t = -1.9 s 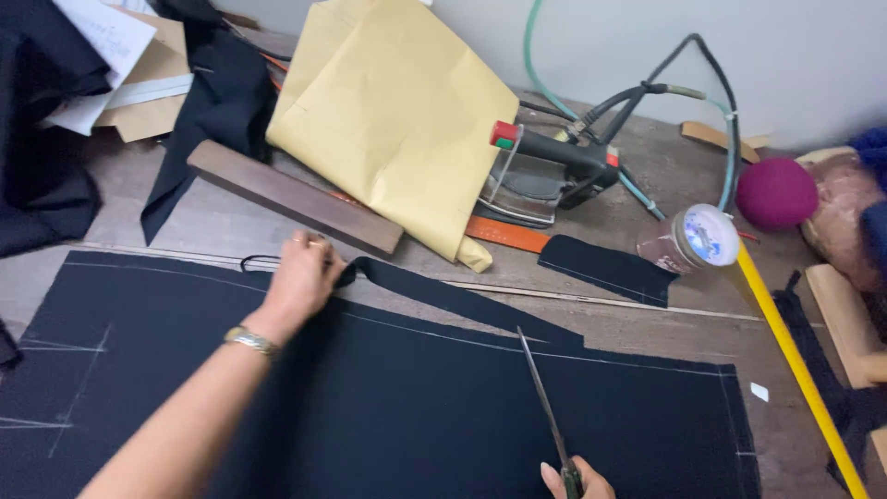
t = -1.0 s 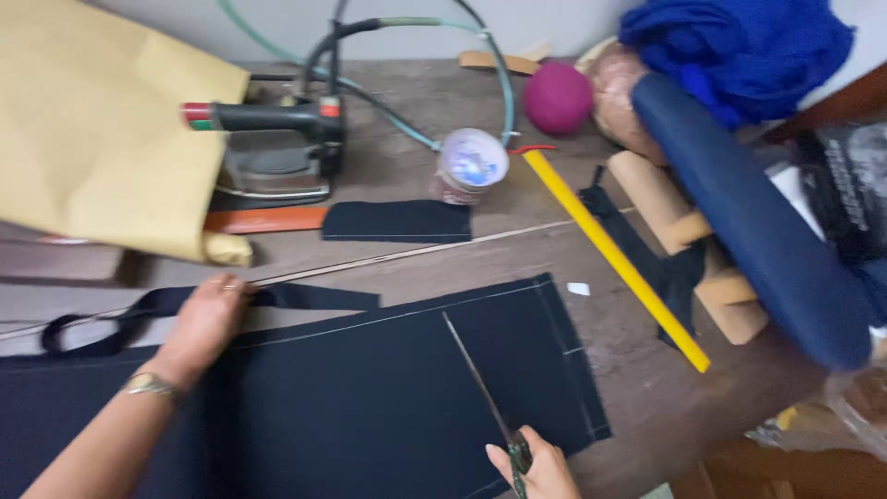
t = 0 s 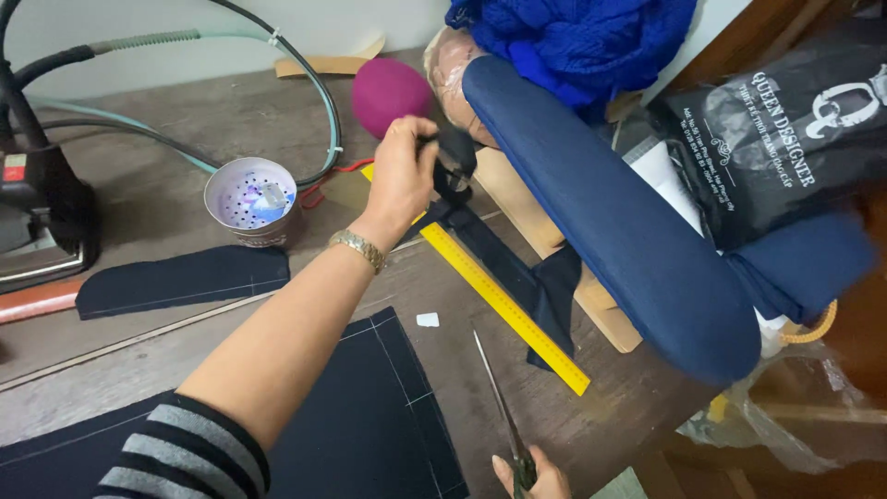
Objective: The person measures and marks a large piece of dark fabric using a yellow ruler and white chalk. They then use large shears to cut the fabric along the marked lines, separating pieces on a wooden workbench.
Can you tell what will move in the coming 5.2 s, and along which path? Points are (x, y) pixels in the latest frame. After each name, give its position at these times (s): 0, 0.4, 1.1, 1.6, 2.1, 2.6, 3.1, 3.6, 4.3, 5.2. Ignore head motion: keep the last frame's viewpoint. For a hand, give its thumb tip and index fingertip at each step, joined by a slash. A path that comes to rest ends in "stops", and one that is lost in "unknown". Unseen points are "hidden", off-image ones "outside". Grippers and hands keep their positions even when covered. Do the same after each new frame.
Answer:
narrow dark fabric strip: (453, 155) (436, 194) stops
large green-handled shears: (513, 437) (495, 366) (491, 358) stops
white tailor's chalk: (428, 320) (428, 320) (428, 318) (516, 289) (560, 285) (691, 404) (368, 377) (414, 302) (402, 300) (387, 312)
yellow ruler: (481, 283) (481, 283) (481, 283) (478, 272) (497, 265) (563, 361) (137, 435) (368, 442) (400, 428) (406, 431)
left hand: (431, 146)/(433, 132) (342, 357)/(342, 320) (228, 450)/(229, 429) (207, 477)/(210, 455) (230, 489)/(236, 466) outside/(298, 487) (90, 419)/(119, 422) (371, 454)/(353, 439) (407, 433)/(378, 416) (410, 433)/(384, 417)
right hand: (495, 459)/(521, 469) (486, 408)/(516, 384) (427, 323)/(426, 312) (516, 288)/(522, 291) (558, 283)/(575, 292) (691, 406)/(706, 419) (369, 381)/(370, 387) (417, 302)/(407, 302) (409, 301)/(404, 298) (392, 310)/(389, 311)

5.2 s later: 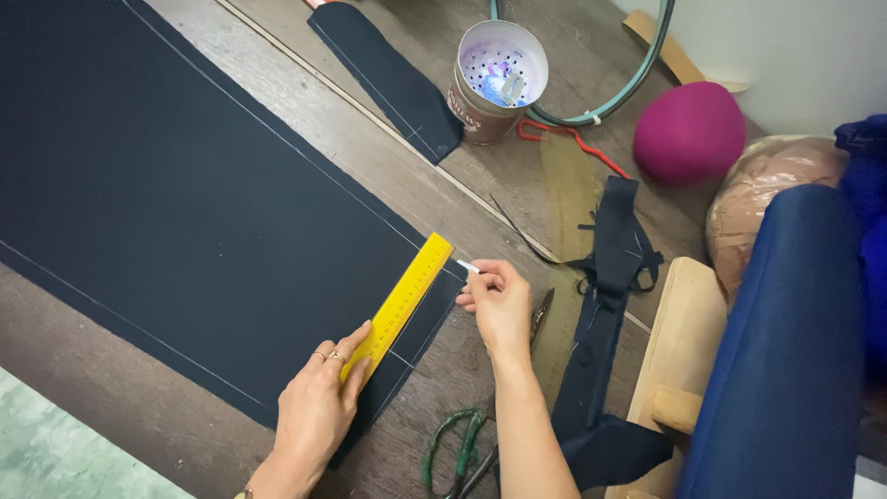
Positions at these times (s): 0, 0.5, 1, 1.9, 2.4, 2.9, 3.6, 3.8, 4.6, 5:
yellow ruler: (363, 358) (363, 357) (361, 359) (353, 375) (353, 376) (321, 410) (309, 433) (310, 432) (283, 448) (277, 461)
left hand: (363, 363)/(365, 326) (364, 362)/(366, 325) (364, 362)/(365, 327) (360, 380)/(359, 340) (359, 378)/(360, 342) (326, 411)/(331, 370) (318, 431)/(322, 388) (320, 430)/(323, 388) (290, 447)/(297, 406) (283, 461)/(289, 417)
right hand: (471, 271)/(468, 268) (463, 275)/(463, 265) (462, 283)/(460, 273) (466, 281)/(464, 268) (451, 303)/(448, 296) (438, 330)/(438, 325) (439, 328)/(437, 319) (436, 328)/(434, 321) (409, 370)/(408, 363) (408, 369)/(408, 359)

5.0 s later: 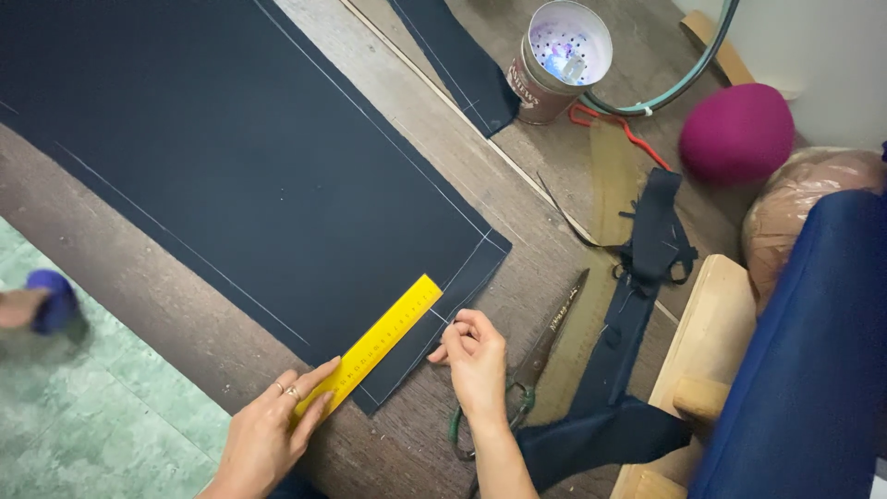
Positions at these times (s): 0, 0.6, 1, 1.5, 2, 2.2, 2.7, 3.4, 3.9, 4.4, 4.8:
white tailor's chalk: hidden hidden hidden hidden hidden hidden (333, 425) (168, 386) outside outside outside
yellow ruler: (317, 398) (310, 398) (298, 411) (300, 411) (301, 412) (300, 413) (301, 416) outside outside outside outside
left hand: (322, 399)/(331, 359) (320, 392)/(332, 360) (310, 406)/(321, 368) (310, 406)/(323, 372) (312, 408)/(323, 373) (313, 408)/(323, 375) (314, 411)/(321, 375) outside outside outside outside
right hand: (447, 327)/(447, 318) (418, 361)/(421, 372) (429, 347)/(428, 341) (432, 344)/(431, 341) (392, 388)/(396, 396) (383, 396)/(388, 406) (338, 426)/(338, 421) (173, 384)/(175, 385) outside outside outside

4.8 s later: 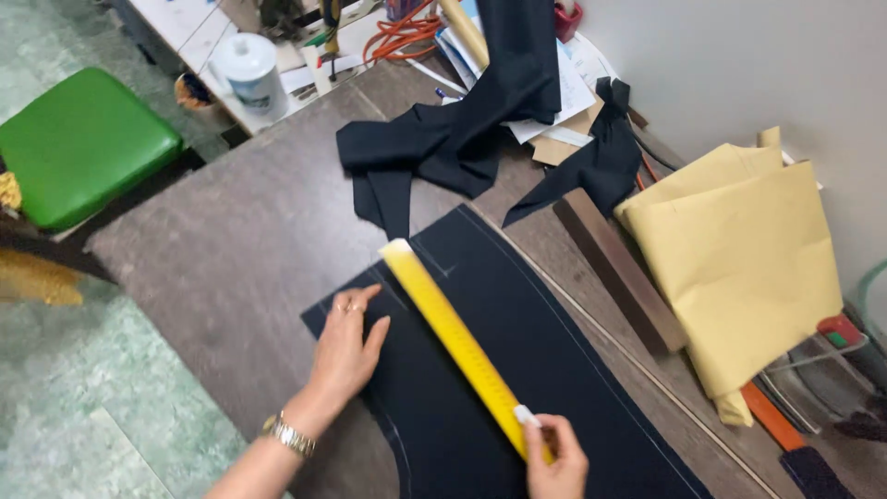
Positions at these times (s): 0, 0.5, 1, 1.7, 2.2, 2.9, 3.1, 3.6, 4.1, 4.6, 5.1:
white tailor's chalk: (525, 414) (529, 414) (531, 404) (537, 401) (537, 398) (504, 260) (487, 247) (482, 247) (480, 253) (435, 247) (423, 247)
yellow ruler: (464, 347) (467, 360) (473, 343) stops
large chalk-marked dark fabric panel: (513, 409) (513, 409) (513, 409) (513, 409) (513, 409) (513, 409) (513, 409) (484, 377) (470, 368) (460, 358) (454, 349)
left hand: (384, 320)/(378, 287) (369, 211)/(389, 180) (433, 301)/(408, 253) (436, 299)/(416, 253) (436, 300)/(416, 254) (436, 304)/(416, 265) (446, 305)/(421, 263) (453, 316)/(421, 266) stops
right hand: (530, 423)/(530, 423) (531, 416)/(531, 424) (534, 407)/(533, 413) (539, 404)/(540, 408) (542, 401)/(540, 407) (508, 262)/(510, 262) (490, 245)/(494, 250) (485, 249)/(494, 251) (479, 258)/(490, 260) (437, 247)/(439, 244) (422, 247)/(421, 244)

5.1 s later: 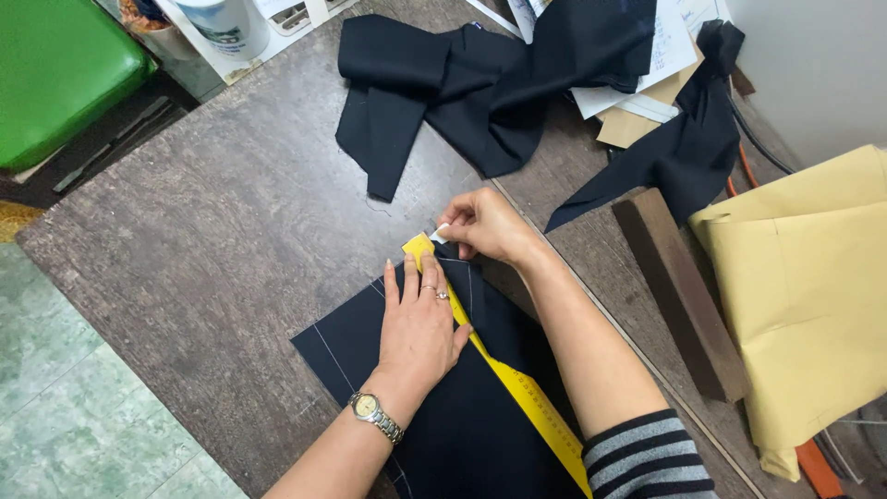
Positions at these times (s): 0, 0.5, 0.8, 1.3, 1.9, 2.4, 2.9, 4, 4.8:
white tailor's chalk: (441, 233) (514, 307) (478, 346) (545, 359) (516, 438) (459, 449) (474, 440) (481, 436) (528, 352)
yellow ruler: (502, 371) (512, 379) (518, 398) (518, 389) (496, 424) (442, 434) (452, 428) (461, 424) (456, 422)
large chalk-marked dark fabric panel: (478, 416) (497, 421) (508, 438) outside stops
left hand: (469, 330)/(436, 267) (461, 336)/(433, 273) (461, 335)/(429, 267) (455, 331)/(463, 293) (462, 379)/(452, 358) (398, 358)/(371, 297) (403, 359)/(369, 290) stops
right hand: (440, 234)/(439, 228) (512, 311)/(517, 313) (484, 347)/(488, 347) (550, 362)/(546, 364) (524, 445)/(521, 446) (464, 455)/(463, 454) (478, 446)/(479, 450) (487, 440)/(485, 443) (533, 358)/(532, 358)

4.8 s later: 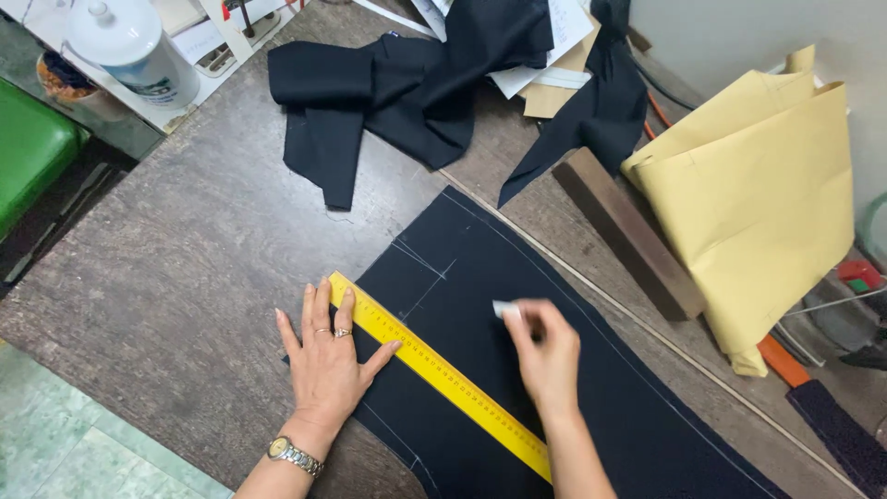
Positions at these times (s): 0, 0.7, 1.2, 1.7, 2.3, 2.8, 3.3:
white tailor's chalk: (504, 309) (476, 226) (420, 273) (365, 273) (398, 295) (440, 287) (497, 343)
yellow ruler: (455, 388) (448, 387) (513, 462) (503, 452) (513, 455) (515, 458) (452, 395)
large chalk-marked dark fabric panel: (541, 402) (524, 398) (479, 426) (466, 432) (478, 429) (501, 444) (501, 444)
left hand: (396, 344)/(348, 292) (400, 342)/(359, 299) (375, 350)/(355, 306) (360, 338)/(357, 302) (358, 337)/(358, 305) (369, 343)/(372, 319) (442, 336)/(436, 311)
right hand: (509, 313)/(509, 313) (472, 224)/(480, 229) (416, 280)/(425, 274) (366, 282)/(365, 269) (401, 300)/(398, 301) (440, 295)/(441, 285) (502, 345)/(504, 351)

